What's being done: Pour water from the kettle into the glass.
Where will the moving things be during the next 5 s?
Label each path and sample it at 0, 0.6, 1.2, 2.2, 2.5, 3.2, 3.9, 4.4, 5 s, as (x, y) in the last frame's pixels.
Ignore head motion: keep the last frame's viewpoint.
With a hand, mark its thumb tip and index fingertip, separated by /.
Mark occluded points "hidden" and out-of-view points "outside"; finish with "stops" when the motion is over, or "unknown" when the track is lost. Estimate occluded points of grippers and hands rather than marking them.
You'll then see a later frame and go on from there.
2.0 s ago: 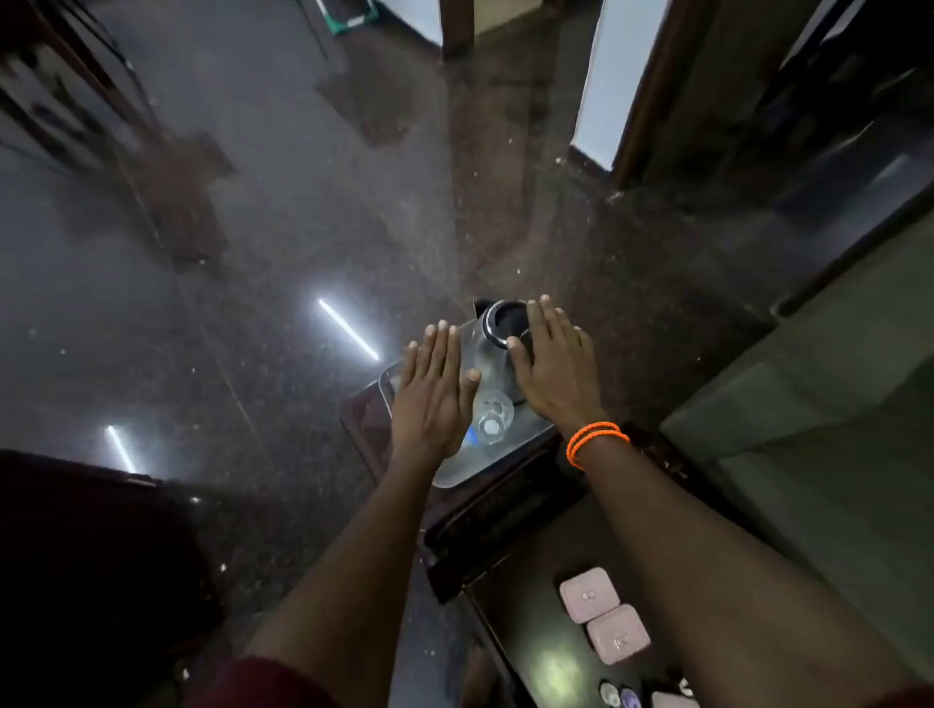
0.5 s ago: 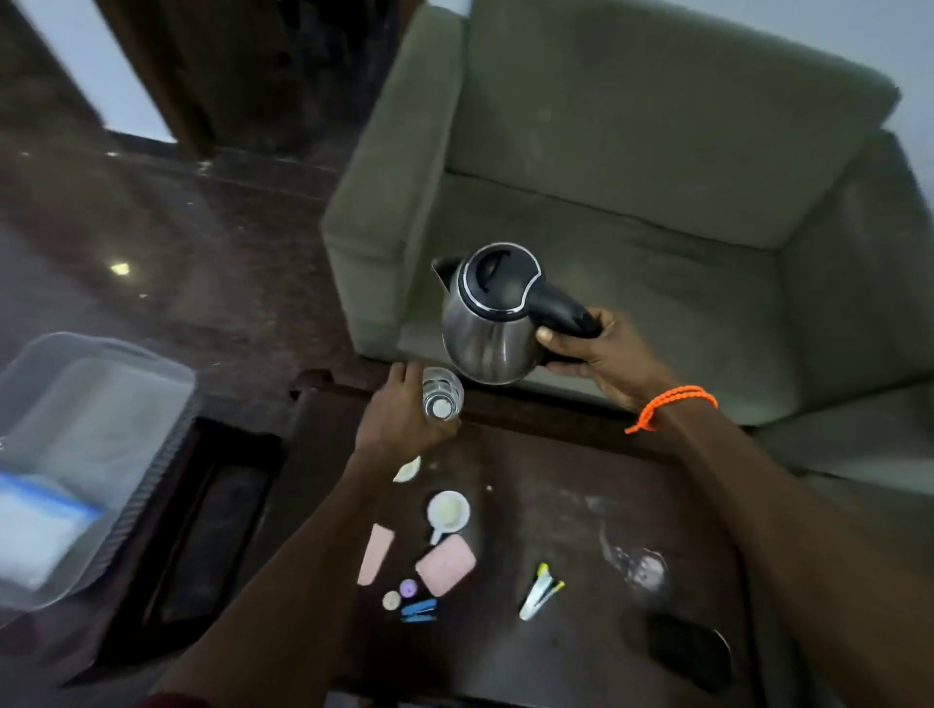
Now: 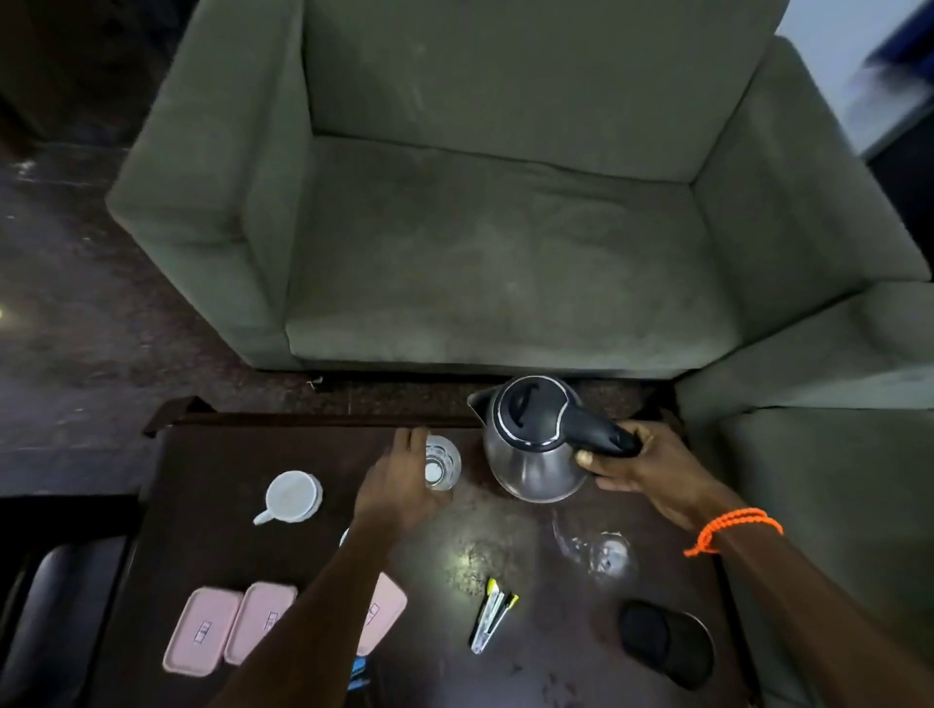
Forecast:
steel kettle with black handle: (534, 438) (522, 453) (514, 441) (538, 419) (542, 412) (542, 411) (527, 457) (452, 377) outside
left hand: (456, 494)/(430, 446) (429, 534)/(396, 440) (400, 541)/(370, 463) (403, 484)/(374, 434) (399, 488)/(375, 441) (395, 496)/(373, 454) (381, 493)/(378, 477) (359, 436)/(377, 424) outside
right hand: (578, 467)/(580, 447) (544, 477)/(569, 469) (522, 470)/(545, 460) (553, 466)/(547, 453) (560, 466)/(553, 450) (563, 466)/(553, 450) (541, 487)/(559, 486) (517, 414)/(520, 378) outside

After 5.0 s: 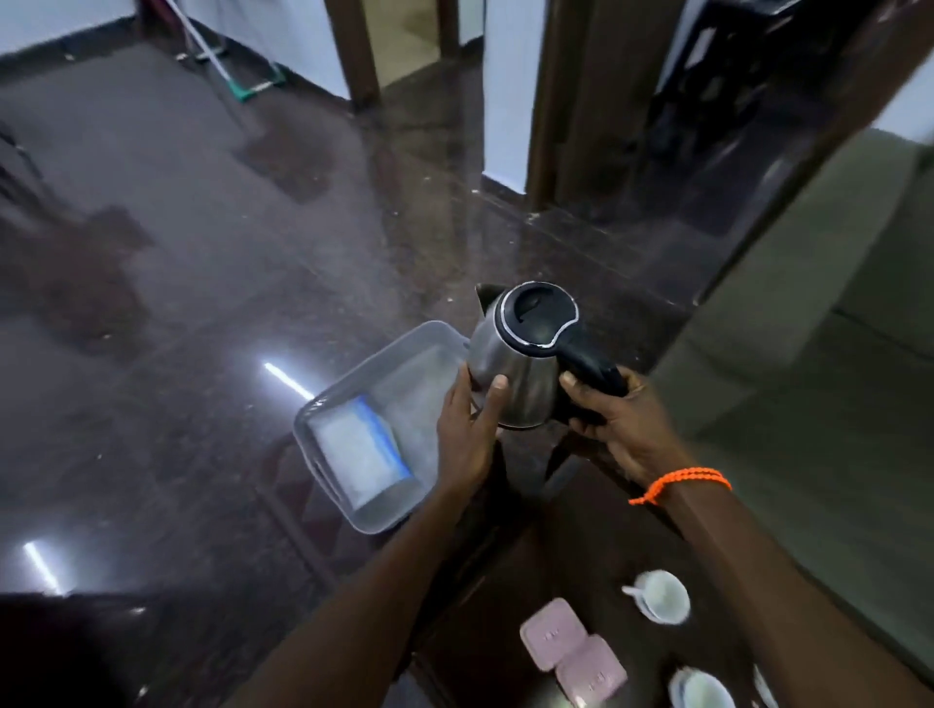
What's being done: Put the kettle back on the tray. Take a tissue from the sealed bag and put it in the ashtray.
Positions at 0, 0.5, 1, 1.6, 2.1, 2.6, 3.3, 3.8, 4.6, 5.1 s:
steel kettle with black handle: (521, 355) (436, 365) stops
clear zip bag with blue seal: (359, 450) (359, 450) (366, 438) (499, 433) (681, 499) (783, 529) (798, 591) (860, 675) outside outside
white folded tissue: (352, 454) (352, 454) (359, 437) (515, 431) (682, 481) (714, 506) (757, 538) (822, 623) outside outside
left hand: (503, 377)/(485, 351) (401, 378)/(393, 376) (386, 449)/(383, 455) (495, 455)/(492, 464) (768, 543)/(777, 545) (849, 558)/(860, 562) (806, 522)/(804, 541) (859, 603)/(869, 616) outside outside
right hand: (558, 384)/(577, 374) (445, 377)/(456, 379) (468, 417)/(505, 400) (536, 444)/(545, 452) (767, 489)/(773, 510) (875, 603)/(849, 593) (923, 652)/(898, 635) outside outside outside

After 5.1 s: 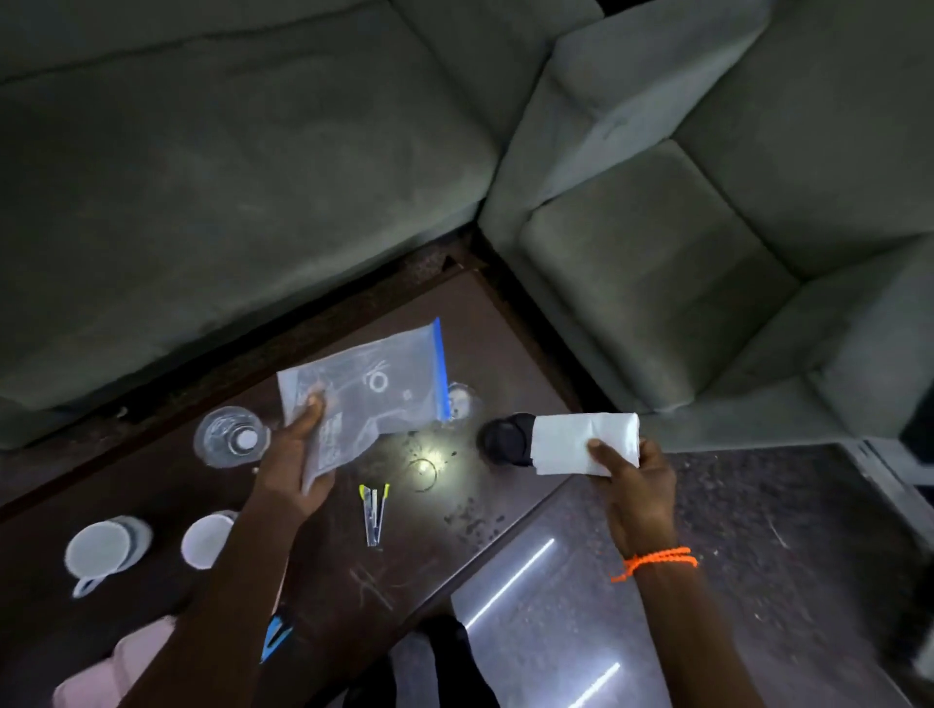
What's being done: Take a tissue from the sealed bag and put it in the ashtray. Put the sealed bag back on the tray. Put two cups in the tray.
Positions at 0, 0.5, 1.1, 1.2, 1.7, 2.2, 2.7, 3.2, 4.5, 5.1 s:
clear zip bag with blue seal: (365, 394) (392, 403) (361, 411) (342, 403) (18, 511) outside outside outside outside outside
white folded tissue: (584, 442) (532, 435) stops
left hand: (327, 399)/(342, 386) (353, 401)/(369, 394) (311, 412)/(327, 400) (293, 412)/(305, 399) outside outside outside outside outside outside
right hand: (590, 447)/(606, 439) (541, 430)/(553, 440) (517, 419)/(539, 420) (436, 417)/(443, 425) (99, 461)/(113, 422) outside outside outside outside outside

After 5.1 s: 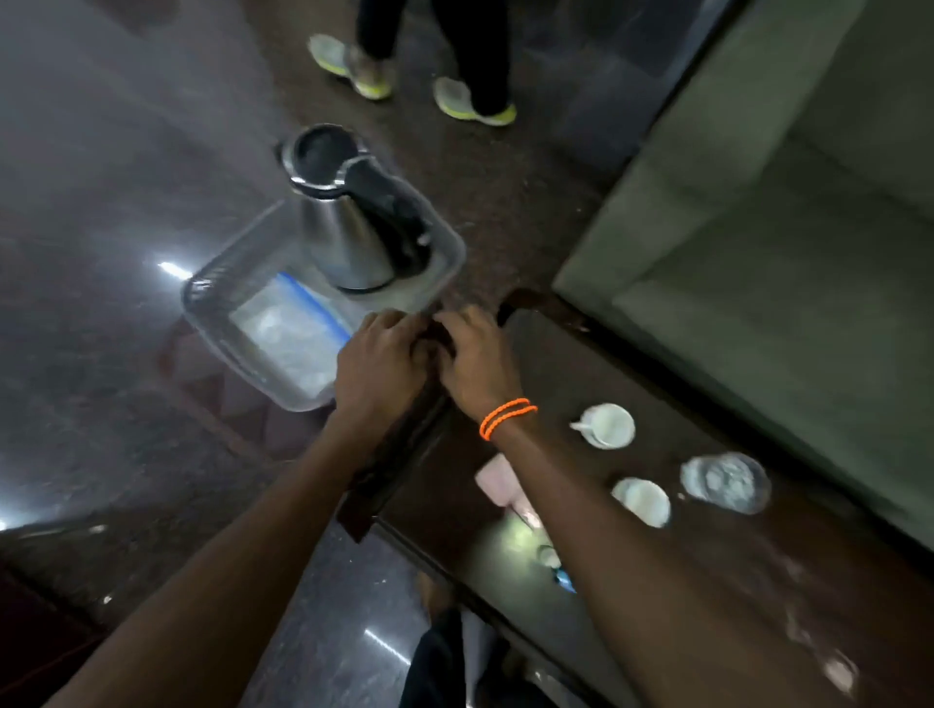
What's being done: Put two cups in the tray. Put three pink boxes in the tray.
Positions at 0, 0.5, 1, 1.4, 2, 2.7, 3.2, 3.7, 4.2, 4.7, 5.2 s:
white cup: (609, 426) (612, 427) (583, 392) (342, 284) (285, 260) (275, 266) stops
white cup: (644, 502) (640, 500) (628, 429) (403, 298) (348, 299) (352, 306) stops
pink box: (498, 479) (498, 479) (498, 479) hidden hidden hidden (508, 477) (347, 347) (305, 345) (257, 353) (280, 347)
pink box: (527, 508) (527, 508) (527, 508) hidden hidden (503, 474) (534, 488) (378, 370) (313, 369) (323, 370) (323, 370)
left hand: (425, 344)/(427, 332) (626, 464)/(626, 411) (609, 422)/(597, 378) (364, 314)/(333, 272) (299, 280)/(273, 240) (498, 462)/(511, 405) (523, 502)/(521, 466) (325, 393)/(352, 309) (269, 372)/(308, 313) (312, 331)/(329, 313) (614, 520)/(608, 514)
right hand: (445, 352)/(440, 325) (627, 507)/(658, 490) (621, 447)/(645, 417) (371, 320)/(406, 291) (318, 304)/(366, 288) (510, 457)/(524, 427) (532, 524)/(540, 474) (369, 410)/(376, 344) (308, 394)/(315, 354) (380, 378)/(395, 354) (602, 553)/(641, 528)

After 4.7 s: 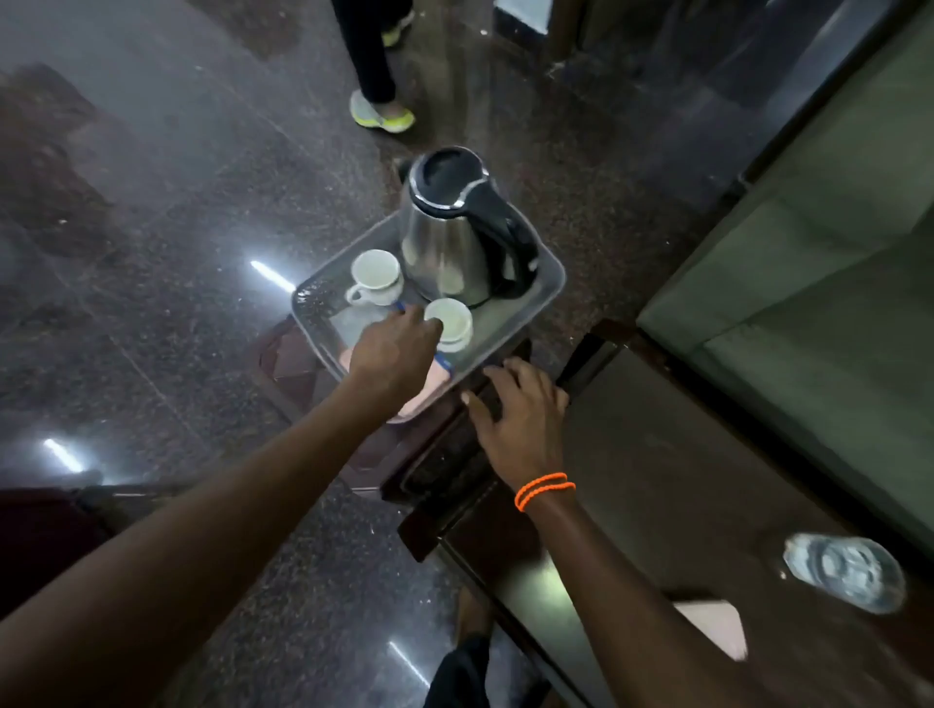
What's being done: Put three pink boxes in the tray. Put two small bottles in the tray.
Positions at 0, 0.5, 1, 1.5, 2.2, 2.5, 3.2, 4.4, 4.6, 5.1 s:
pink box: (352, 359) (377, 355) stops
pink box: (715, 628) (721, 630) (731, 607) (539, 387) (340, 316) (352, 319) (350, 312) (347, 324) stops
small cream-capped bottle: (625, 620) (625, 620) (625, 620) (625, 620) (625, 620) (625, 620) (625, 620) (625, 620) (626, 621) (605, 527)
small purple bottle: (657, 625) (657, 625) (657, 625) hidden hidden hidden hidden hidden (651, 622) (628, 521)
left hand: (411, 346)/(427, 328) (705, 591)/(696, 582) (722, 595)/(715, 591) (522, 372)/(518, 384) (323, 306)/(327, 310) (327, 316)/(335, 316) (316, 311)/(324, 314) (618, 622)/(612, 585) (646, 666)/(640, 621) (624, 542)/(610, 545)
right hand: (471, 400)/(487, 377) (688, 627)/(734, 605) (685, 611)/(741, 569) (508, 410)/(552, 351) (320, 344)/(349, 302) (381, 294)/(367, 272) (367, 342)/(377, 304) (669, 627)/(663, 602) (674, 676)/(654, 635) (635, 529)/(637, 532)

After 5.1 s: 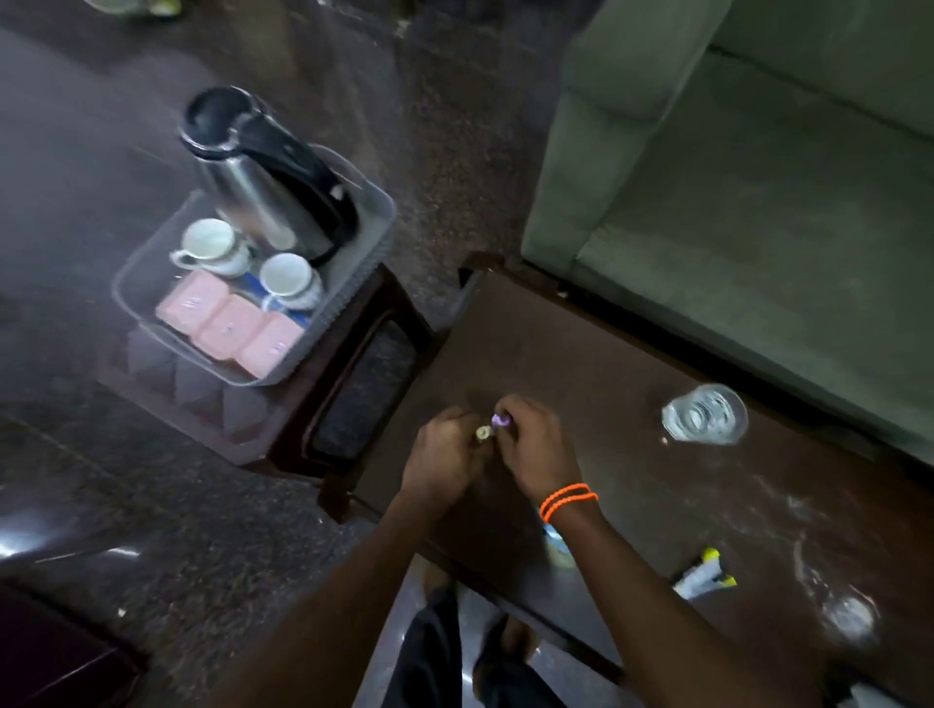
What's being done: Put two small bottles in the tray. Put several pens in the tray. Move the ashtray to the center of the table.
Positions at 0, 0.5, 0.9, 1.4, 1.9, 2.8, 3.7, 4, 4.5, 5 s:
small cream-capped bottle: (483, 432) (235, 332) (245, 343) (245, 343) (245, 343) (245, 343) (245, 343) (245, 343) hidden hidden
small purple bottle: (501, 420) (261, 311) (266, 326) (267, 328) (267, 328) (267, 328) (267, 328) (267, 328) (267, 328) hidden
bunch of small blue clip-like pens: (553, 533) (553, 533) (553, 533) (553, 533) (570, 550) (326, 299) (150, 313) (183, 315) (253, 319) hidden
bunch of white pens with yellow caps: (703, 575) (703, 575) (703, 575) (703, 575) (727, 571) (364, 267) (116, 280) (109, 246) (256, 278) hidden
left hand: (493, 437)/(485, 444) (242, 327)/(237, 333) (264, 338)/(232, 321) (516, 456)/(518, 425) (571, 575)/(591, 538) (349, 314)/(334, 285) (193, 337)/(118, 296) (240, 316)/(192, 264) (573, 383)/(561, 317) (829, 674)/(833, 637)
right hand: (501, 423)/(502, 425) (258, 313)/(256, 311) (260, 320)/(270, 307) (546, 431)/(547, 410) (692, 565)/(716, 564) (386, 311)/(385, 280) (193, 306)/(169, 294) (219, 267)/(196, 263) (569, 383)/(560, 384) outside

